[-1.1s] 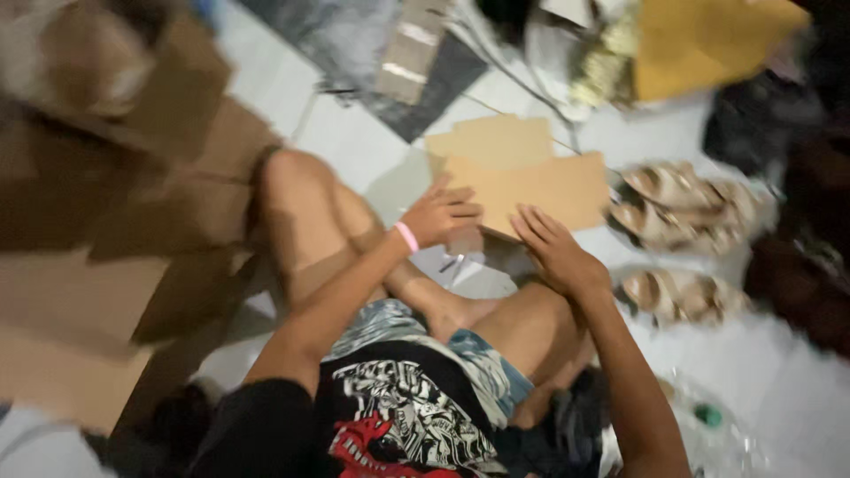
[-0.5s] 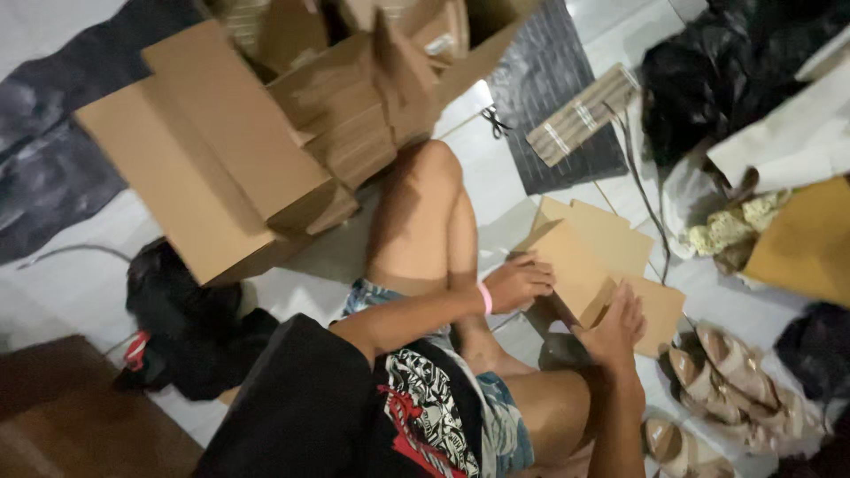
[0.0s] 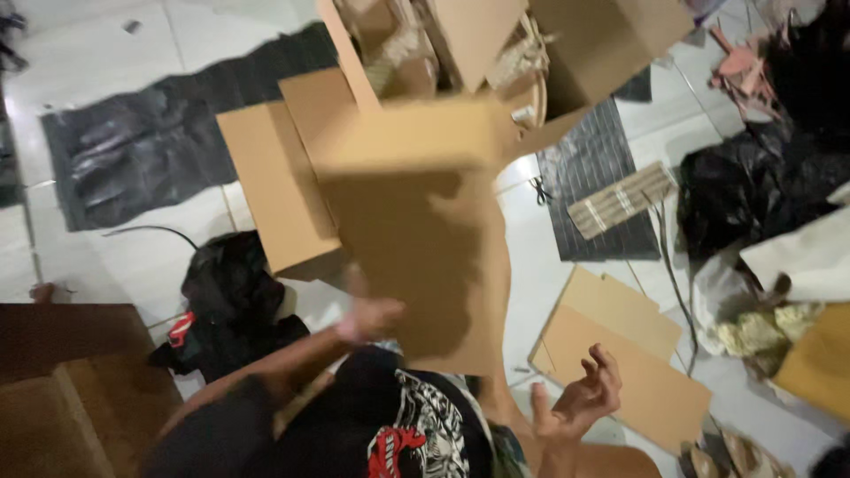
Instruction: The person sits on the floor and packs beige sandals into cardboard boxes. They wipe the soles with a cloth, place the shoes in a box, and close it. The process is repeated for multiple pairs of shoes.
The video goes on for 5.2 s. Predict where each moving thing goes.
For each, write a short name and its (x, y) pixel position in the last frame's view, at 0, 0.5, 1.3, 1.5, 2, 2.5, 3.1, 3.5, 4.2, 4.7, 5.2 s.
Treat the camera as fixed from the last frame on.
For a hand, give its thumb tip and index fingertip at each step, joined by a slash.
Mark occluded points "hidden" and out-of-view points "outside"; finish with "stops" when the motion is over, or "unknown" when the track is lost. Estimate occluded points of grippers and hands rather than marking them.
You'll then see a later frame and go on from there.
brown cardboard shoe box: (412, 232) (336, 141) (650, 380) (651, 372) (619, 373) (624, 371) (622, 377) (628, 359) (642, 356) stops
pair of beige bow sandals: (757, 461) (757, 461) (757, 461) (757, 461) (757, 461) (757, 461) (757, 461) (757, 461) (757, 461) (757, 461) outside
left hand: (411, 286)/(403, 229) (287, 153)/(297, 136) (564, 380)/(595, 384) (579, 367)/(585, 339) (573, 343)/(588, 338) (580, 341)/(603, 325) (597, 342)/(603, 323) (614, 277)/(598, 285) (560, 284)/(560, 277) (520, 348)/(522, 330) (517, 340)/(519, 325)
right hand: (540, 377)/(604, 367) (545, 371)/(555, 358) (585, 416)/(607, 410) (632, 434)/(654, 441) (626, 400)/(663, 406) (634, 420)/(644, 409) (635, 404)/(677, 409) (614, 423)/(657, 412) outside (760, 444)/(748, 430) (759, 456)/(767, 461)

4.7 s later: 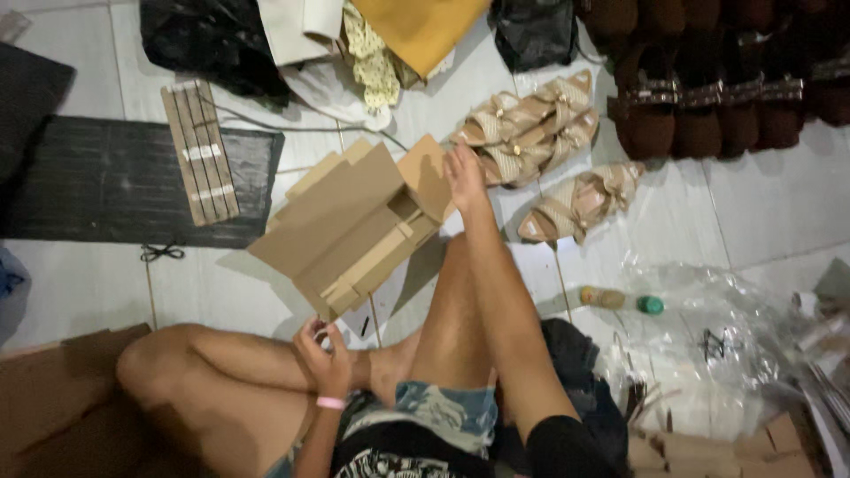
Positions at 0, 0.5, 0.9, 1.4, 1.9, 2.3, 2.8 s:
pair of beige bow sandals: (521, 112) (534, 106) (578, 119) (334, 336) (273, 399) (271, 417) (263, 431)
left hand: (333, 328)/(317, 319) (326, 328)/(311, 320) (335, 327)/(306, 308) (328, 398)/(325, 288) (228, 410)/(249, 367) (211, 443)/(229, 406) (198, 447)/(221, 427)
right hand: (463, 132)/(458, 126) (477, 131)/(484, 123) (500, 220)/(502, 209) (444, 374)/(436, 357) (445, 418)/(436, 427) (450, 423)/(456, 426) (451, 426)/(448, 439)

